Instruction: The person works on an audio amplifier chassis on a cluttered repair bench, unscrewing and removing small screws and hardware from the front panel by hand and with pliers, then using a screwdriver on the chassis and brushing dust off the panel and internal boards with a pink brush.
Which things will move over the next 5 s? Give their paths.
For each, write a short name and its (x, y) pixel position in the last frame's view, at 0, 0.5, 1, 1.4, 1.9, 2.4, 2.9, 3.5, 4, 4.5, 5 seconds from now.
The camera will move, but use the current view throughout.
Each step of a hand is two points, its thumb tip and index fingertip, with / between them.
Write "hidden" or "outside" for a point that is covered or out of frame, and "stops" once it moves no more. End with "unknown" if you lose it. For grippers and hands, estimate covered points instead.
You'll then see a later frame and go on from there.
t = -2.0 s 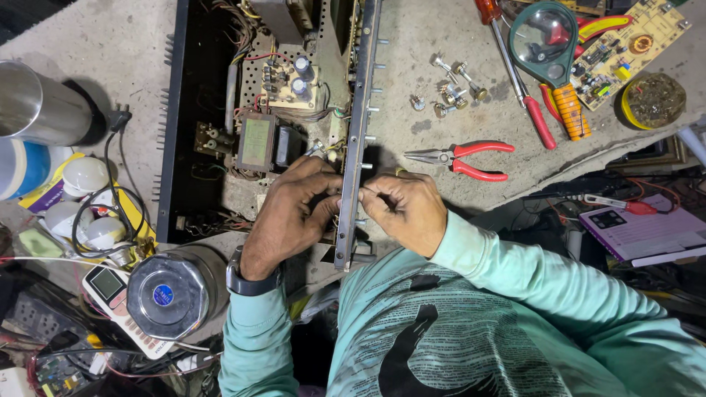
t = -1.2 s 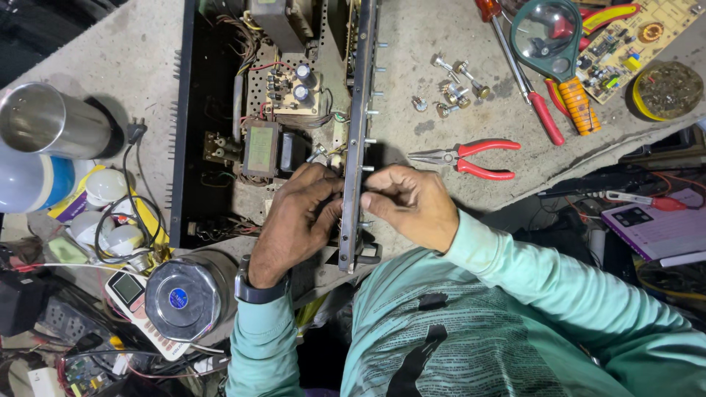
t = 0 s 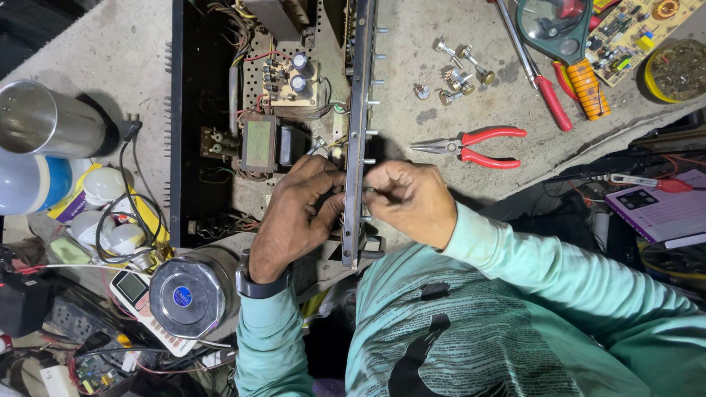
small metal potentiometer: hidden (352, 191) (351, 189) (352, 190) (352, 191) (353, 192) (352, 192) (351, 191) (329, 185) hidden hidden
left hand: (348, 200)/(347, 177) (348, 201)/(347, 176) (344, 202)/(344, 178) (342, 200)/(341, 181) (347, 201)/(346, 174) (346, 200)/(346, 177) (344, 203)/(345, 182) (335, 198)/(334, 177) (329, 196)/(326, 165) (351, 213)/(320, 174) (374, 213)/(311, 158)
right hand: (364, 195)/(366, 193) (367, 202)/(366, 187) (371, 199)/(369, 187) (364, 199)/(361, 189) (364, 198)/(360, 188) (366, 208)/(363, 190) (370, 199)/(362, 190) (380, 187)/(374, 177) (370, 196)/(369, 187) (366, 195)/(369, 188) (378, 191)/(372, 185)

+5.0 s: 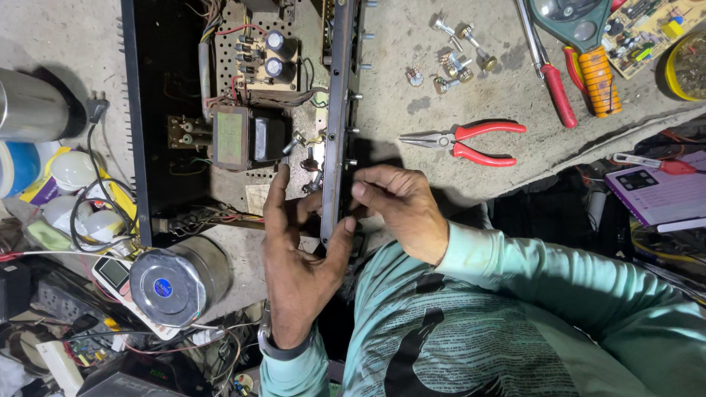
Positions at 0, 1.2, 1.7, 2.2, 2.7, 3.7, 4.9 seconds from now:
small metal potentiometer: (414, 77) (414, 77) (414, 77) (414, 77) hidden hidden (302, 177)
left hand: (348, 223)/(279, 164) (451, 129)/(444, 113) (476, 71)/(452, 56) (478, 62)/(457, 47) (479, 52)/(492, 0) (511, 60)/(509, 33) (320, 188)/(309, 162)
right hand: (358, 190)/(352, 183) (494, 113)/(494, 95) (515, 92)/(514, 85) (511, 94)/(507, 86) (512, 99)/(505, 88) (509, 96)/(507, 87) (505, 89)/(503, 80)

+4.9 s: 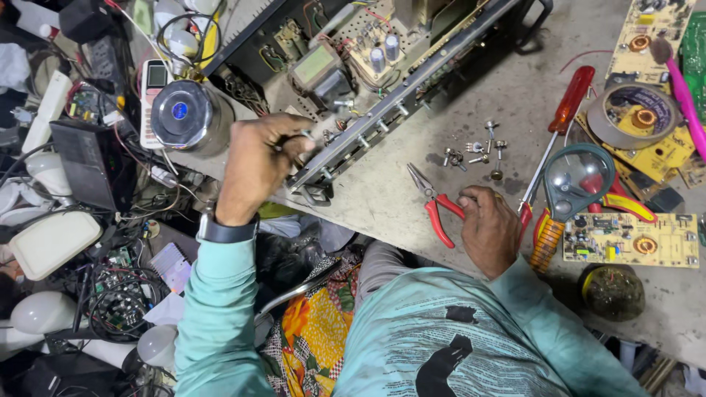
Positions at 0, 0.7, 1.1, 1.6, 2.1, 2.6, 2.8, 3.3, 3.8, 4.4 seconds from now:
small metal potentiometer: (306, 136) (320, 143) (314, 149) hidden hidden hidden hidden (334, 158) (341, 159) (354, 161)
left hand: (300, 138)/(308, 117) (304, 137)/(315, 125) (296, 146)/(303, 131) (296, 149)/(300, 140) (298, 152)/(308, 137) (294, 153)/(307, 127) (295, 153)/(307, 129) (299, 157)/(310, 141) (303, 159)/(313, 145) (304, 156)/(319, 144)
right hand: (463, 199)/(466, 193) (457, 197)/(461, 194) (450, 195)/(455, 195) (446, 195)/(454, 194) (445, 194)/(452, 192) (376, 188)/(380, 189) (343, 177)/(343, 176) (330, 173)/(331, 171) (339, 175)/(341, 171) (348, 170)/(351, 165)

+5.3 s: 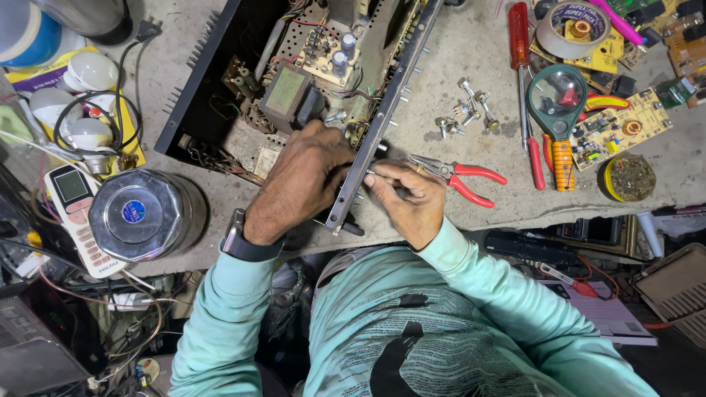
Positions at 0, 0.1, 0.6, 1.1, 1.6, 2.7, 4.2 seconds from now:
left hand: (350, 178)/(359, 160) (353, 178)/(362, 158) (351, 175)/(346, 158) (336, 162)/(341, 141) (335, 176)/(340, 163) (341, 182)/(348, 169) (348, 210)/(343, 172)
right hand: (372, 182)/(376, 168) (370, 183)/(374, 170) (370, 177)/(374, 168) (381, 176)/(383, 168) (397, 178)/(397, 170) (372, 172)/(372, 177) (371, 182)/(372, 173)

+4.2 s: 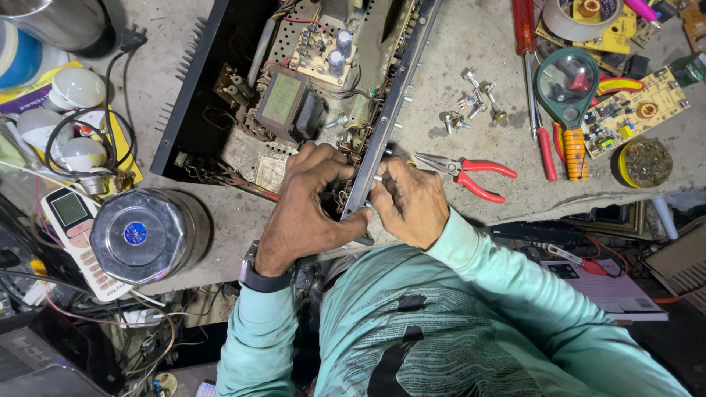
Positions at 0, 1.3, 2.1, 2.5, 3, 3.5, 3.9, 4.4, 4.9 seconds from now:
right hand: (380, 185)/(380, 175) (374, 188)/(385, 179) (374, 189)/(378, 182) (374, 186)/(384, 174) (375, 179)/(369, 190) (372, 189)/(380, 185) (376, 178)/(373, 183) (372, 192)/(374, 177) (372, 188)/(368, 177)

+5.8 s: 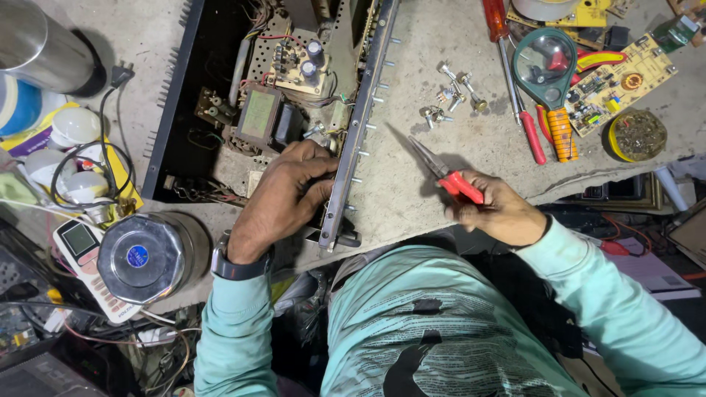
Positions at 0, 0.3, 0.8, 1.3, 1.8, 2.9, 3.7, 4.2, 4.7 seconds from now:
red-handled needle-nose pliers: (449, 179) (416, 204) (410, 195) (412, 186) (404, 192) (396, 195) (391, 198) stops
left hand: (336, 190)/(341, 162) (340, 184)/(342, 167) (342, 186)/(340, 169) (340, 186)/(339, 170) (337, 188)/(336, 172) (326, 192)/(328, 174) (323, 190)/(322, 174) (324, 193)/(329, 175) (324, 189)/(329, 175)
right hand: (453, 220)/(442, 197) (442, 248)/(412, 205) (414, 215)/(410, 191) (439, 217)/(417, 163) (428, 211)/(423, 168) (417, 215)/(407, 168) (405, 213)/(410, 200) (407, 215)/(409, 199) (411, 219)/(406, 202)

